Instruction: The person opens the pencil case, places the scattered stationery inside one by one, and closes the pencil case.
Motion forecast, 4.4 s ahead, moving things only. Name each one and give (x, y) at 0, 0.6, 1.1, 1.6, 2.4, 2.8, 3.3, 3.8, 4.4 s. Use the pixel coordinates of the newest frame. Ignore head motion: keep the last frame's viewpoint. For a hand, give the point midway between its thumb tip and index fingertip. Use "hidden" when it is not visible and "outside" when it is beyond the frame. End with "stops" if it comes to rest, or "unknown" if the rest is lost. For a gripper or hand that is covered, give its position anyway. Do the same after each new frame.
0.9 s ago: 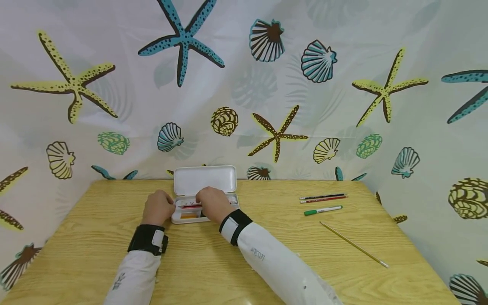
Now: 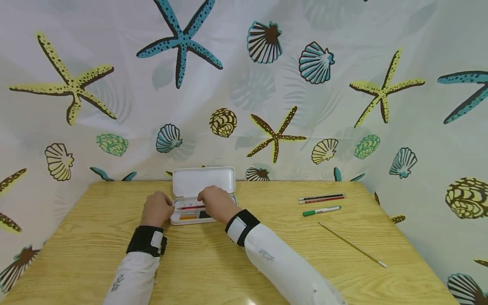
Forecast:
right hand: (205, 199) (209, 200) (218, 209) (250, 214) (310, 208) (331, 216) (337, 232) stops

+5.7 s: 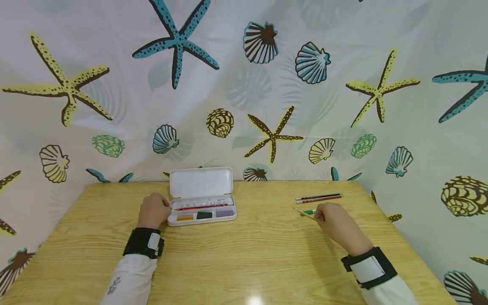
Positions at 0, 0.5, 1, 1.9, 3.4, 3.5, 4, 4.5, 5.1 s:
yellow pencil: (326, 225) (300, 214) (282, 208) (244, 200) (197, 196) (196, 197) (199, 199) (200, 203) (202, 205)
right hand: (314, 217) (292, 208) (272, 203) (240, 197) (196, 194) (195, 195) (199, 197) (202, 200) (203, 200)

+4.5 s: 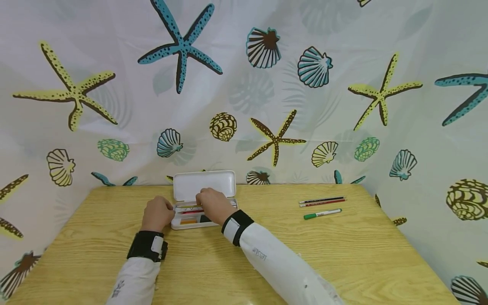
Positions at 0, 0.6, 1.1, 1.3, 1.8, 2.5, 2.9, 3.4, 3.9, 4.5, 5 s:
right hand: (205, 203) (206, 203) (205, 201) (205, 201) (208, 197) (230, 194) (253, 195) (277, 198) (308, 203) (319, 206) (317, 208)

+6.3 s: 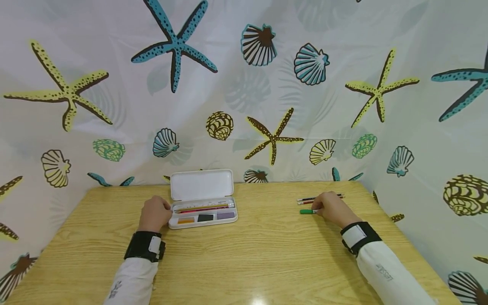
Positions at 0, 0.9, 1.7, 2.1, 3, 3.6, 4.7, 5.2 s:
white marker with green cap: (319, 212) (303, 204) (274, 195) (255, 195) (224, 198) (205, 202) (198, 203) (199, 205)
right hand: (312, 208) (299, 201) (270, 193) (254, 194) (224, 196) (207, 199) (200, 200) (201, 201)

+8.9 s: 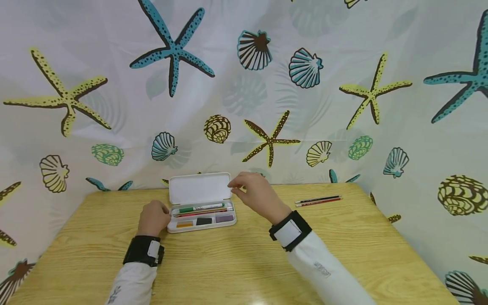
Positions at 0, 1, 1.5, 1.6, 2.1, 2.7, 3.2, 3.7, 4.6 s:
red and black striped pencil: (319, 202) (319, 202) (319, 202) (319, 202) (319, 202) (316, 201) (316, 203) (316, 205) (309, 206)
right hand: (233, 188) (277, 186) (294, 187) (297, 188) (307, 196) (309, 200) (309, 202) (309, 206) (302, 205)

